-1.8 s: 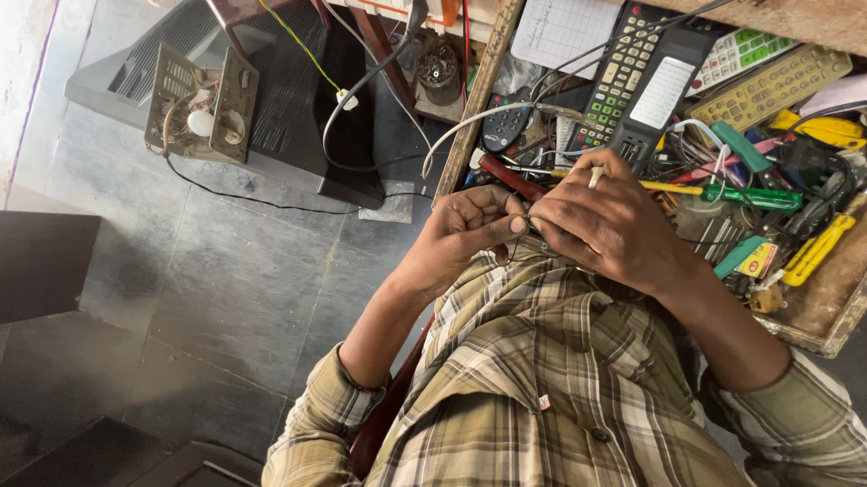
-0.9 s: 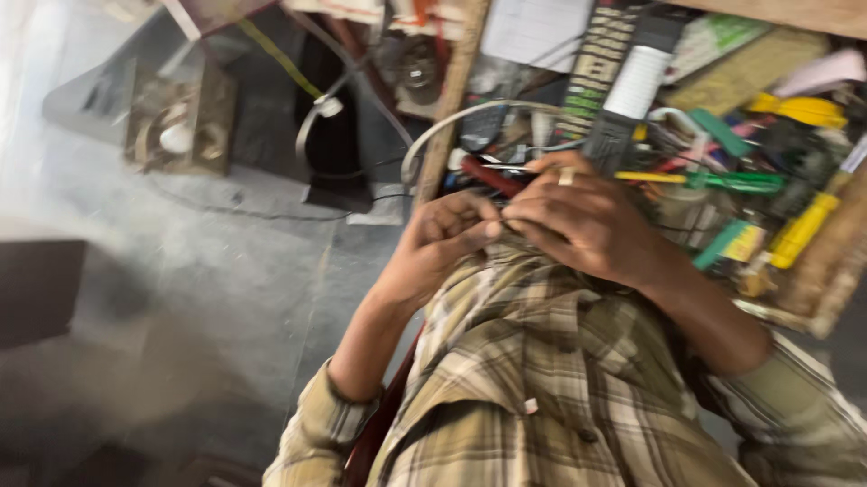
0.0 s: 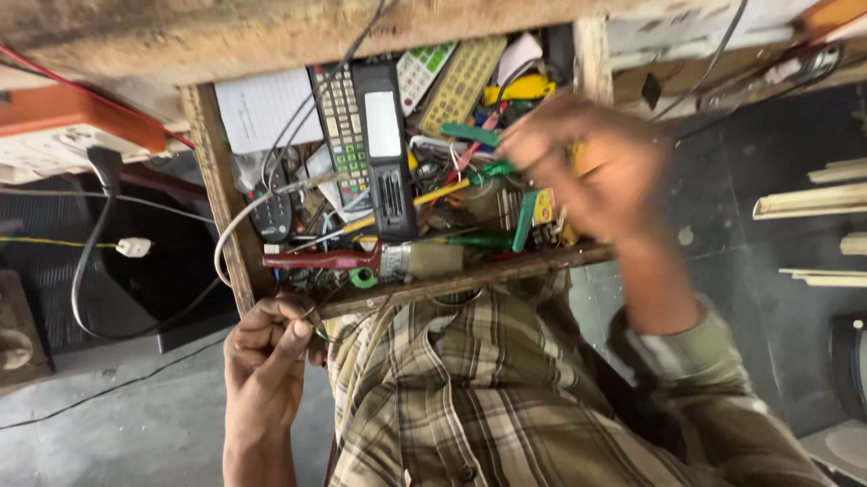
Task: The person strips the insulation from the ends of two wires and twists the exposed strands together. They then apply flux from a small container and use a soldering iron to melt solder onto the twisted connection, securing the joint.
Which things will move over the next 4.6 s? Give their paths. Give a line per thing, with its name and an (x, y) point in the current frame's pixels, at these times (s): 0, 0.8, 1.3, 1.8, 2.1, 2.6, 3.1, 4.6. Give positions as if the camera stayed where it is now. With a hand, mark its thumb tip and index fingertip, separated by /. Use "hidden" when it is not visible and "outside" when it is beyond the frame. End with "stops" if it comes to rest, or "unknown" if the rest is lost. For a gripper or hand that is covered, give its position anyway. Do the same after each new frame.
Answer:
thin black wire: (316, 322) (320, 308) stops
small yellow flux tin: hidden hidden (324, 281) (324, 284) (324, 285) (325, 284) (323, 281) (347, 265)
left hand: (302, 325)/(298, 318) (311, 300)/(311, 295) (315, 301)/(316, 292) stops

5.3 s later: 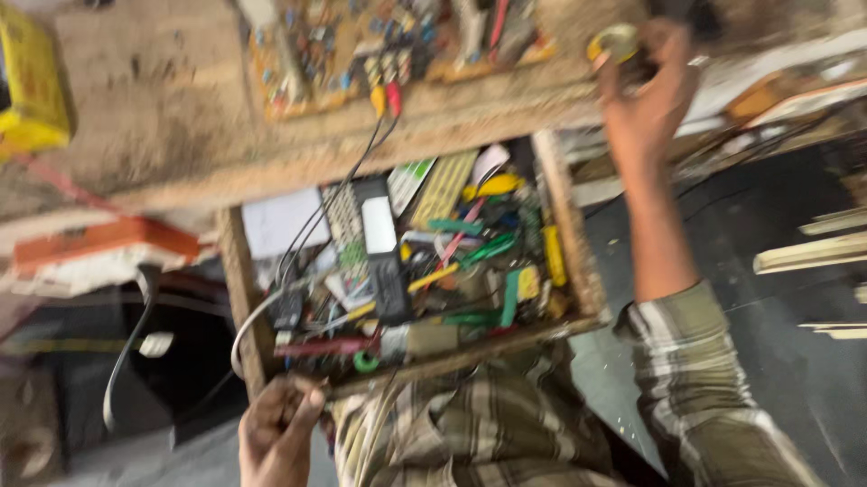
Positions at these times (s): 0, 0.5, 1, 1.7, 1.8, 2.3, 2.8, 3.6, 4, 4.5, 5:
thin black wire: (324, 372) (322, 363) (310, 402) (316, 393) (318, 393) (326, 394) (322, 402) (313, 419) stops
small yellow flux tin: (614, 46) hidden hidden (610, 73) stops
black-handled soldering iron: hidden hidden hidden hidden hidden (750, 141) (559, 204) (350, 308) (354, 305) stops
left hand: (319, 393)/(319, 388) (316, 368)/(313, 366) (302, 400)/(304, 397) (307, 404)/(305, 396) (302, 400)/(300, 396) (321, 398)/(320, 394) (334, 346)/(333, 335) (307, 414)/(309, 406) stops
right hand: (608, 57)/(643, 33) (501, 225)/(510, 214) (492, 258)/(499, 252) outside outside (789, 114)/(765, 141) (580, 161)/(574, 175) (344, 283)/(360, 283) (347, 282)/(364, 285) stops

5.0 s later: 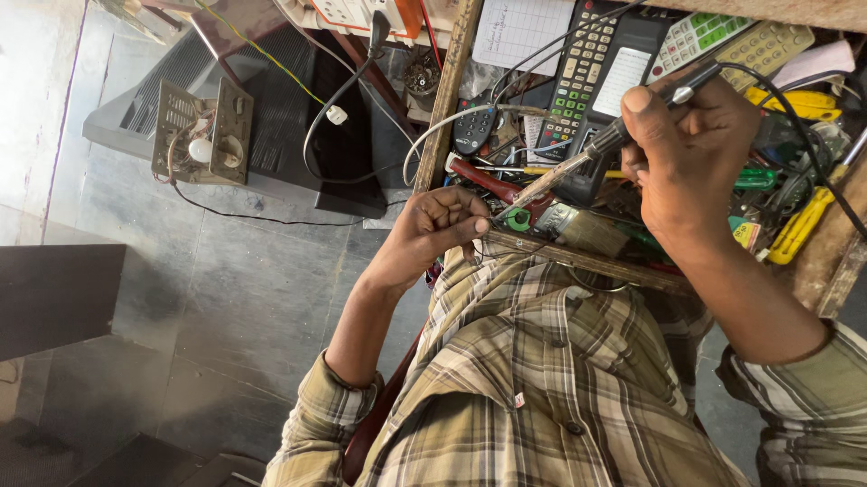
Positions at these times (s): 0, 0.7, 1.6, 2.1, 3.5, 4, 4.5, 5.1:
thin black wire: (488, 233) (486, 231) (488, 231) (487, 230) hidden (556, 236) (468, 248) (472, 254)
left hand: (485, 224)/(487, 220) (484, 223)/(485, 221) (483, 222)/(484, 217) (483, 222)/(485, 219) (535, 202)/(534, 190) (544, 250)/(543, 241) (461, 260)/(459, 252) (465, 257)/(463, 249)

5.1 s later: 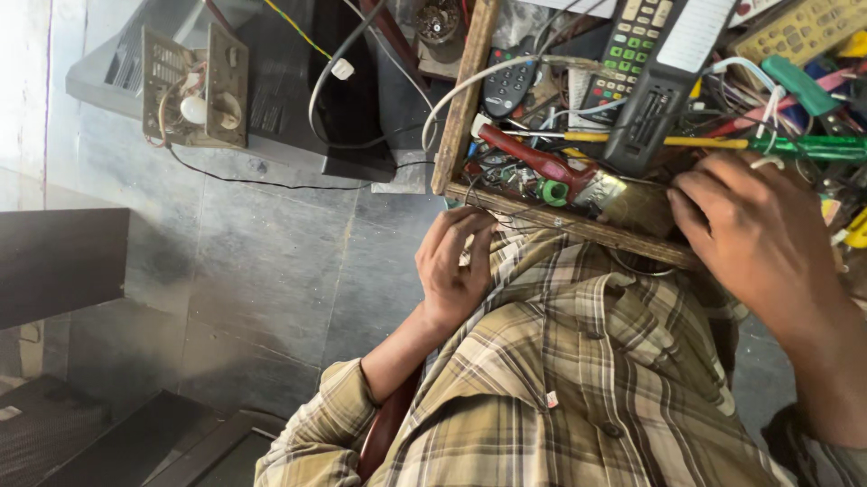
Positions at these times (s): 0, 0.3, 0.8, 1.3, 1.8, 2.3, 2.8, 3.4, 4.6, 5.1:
thin black wire: (496, 221) (497, 218) (499, 219) (500, 219) (496, 214) (491, 212) (489, 210) (490, 210) (496, 223) (512, 202)
thin flat metal blade: hidden (662, 182) (730, 218) (585, 221) (526, 214) (520, 216) (517, 212) (513, 211) (535, 198) (546, 139)
left hand: (487, 223)/(486, 215) (484, 225)/(486, 217) (486, 222)/(486, 213) (485, 223)/(487, 215) (483, 222)/(485, 210) (482, 220)/(481, 209) (480, 219)/(479, 208) (480, 218)/(480, 208) (487, 223)/(485, 216) (496, 194)/(493, 181)
right hand: (678, 200)/(687, 184) (691, 198)/(701, 186) (785, 234)/(747, 203) (600, 253)/(588, 220) (553, 237)/(533, 207) (549, 233)/(530, 207) (549, 233)/(525, 205) (554, 241)/(522, 209) (573, 227)/(540, 196) (550, 202)/(546, 170)

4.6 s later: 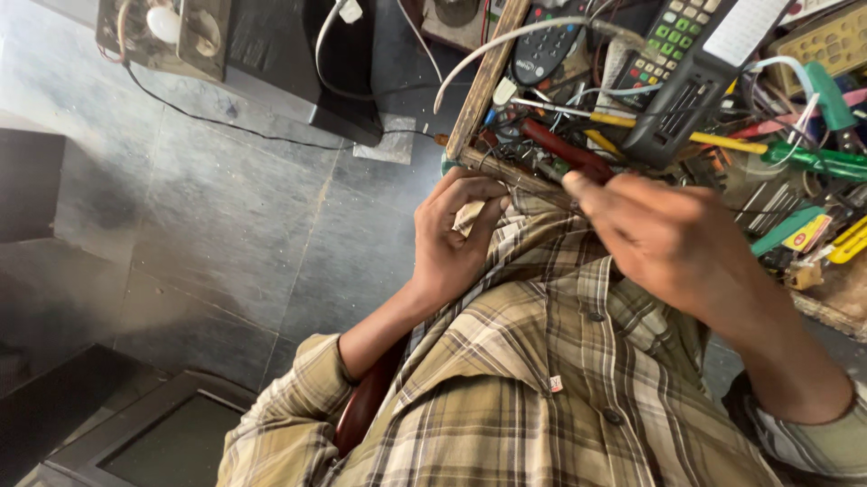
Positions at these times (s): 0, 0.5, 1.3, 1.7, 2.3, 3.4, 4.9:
thin black wire: (513, 199) (540, 177) (573, 158) (612, 167) (640, 161) (667, 136) (647, 164)
thin flat metal blade: (558, 177) (591, 109) (746, 119) (761, 178) (819, 213) stops
left hand: (503, 198)/(503, 190) (526, 165)/(522, 152) (559, 150)/(557, 125) (604, 162)/(606, 140) (619, 171)/(623, 150) (654, 154)/(667, 133) (636, 170)/(643, 150)
right hand: (591, 212)/(564, 175) (587, 178)/(589, 143) (742, 156)/(742, 124) (770, 200)/(775, 180) (661, 175)/(662, 145) (696, 127)/(684, 115) (666, 147)/(661, 138)

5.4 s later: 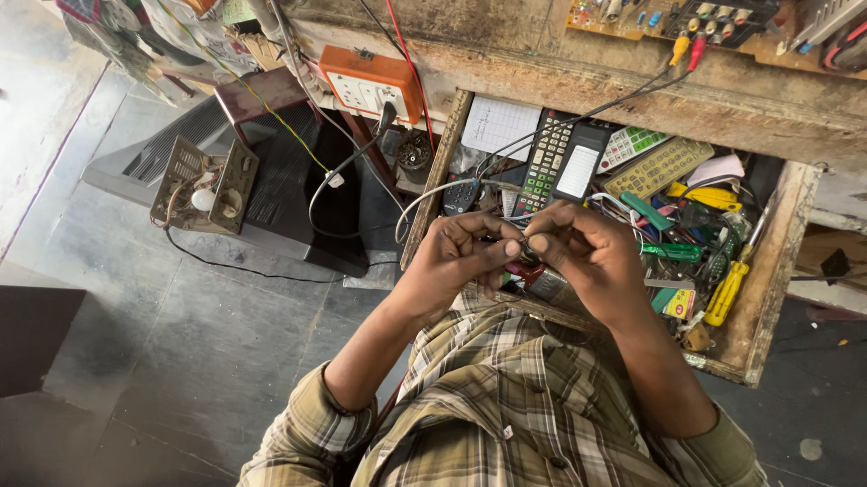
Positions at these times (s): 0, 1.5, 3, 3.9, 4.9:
thin black wire: (524, 246) (530, 241) (527, 226) (537, 229) (541, 235)
left hand: (512, 247)/(521, 243) (521, 247)/(525, 238) (520, 231)/(525, 220) (527, 235)/(532, 229) (533, 241)/(536, 230)
right hand: (535, 240)/(533, 237) (542, 245)/(552, 212) (535, 229)/(560, 189) (546, 234)/(575, 190) (559, 235)/(599, 203)

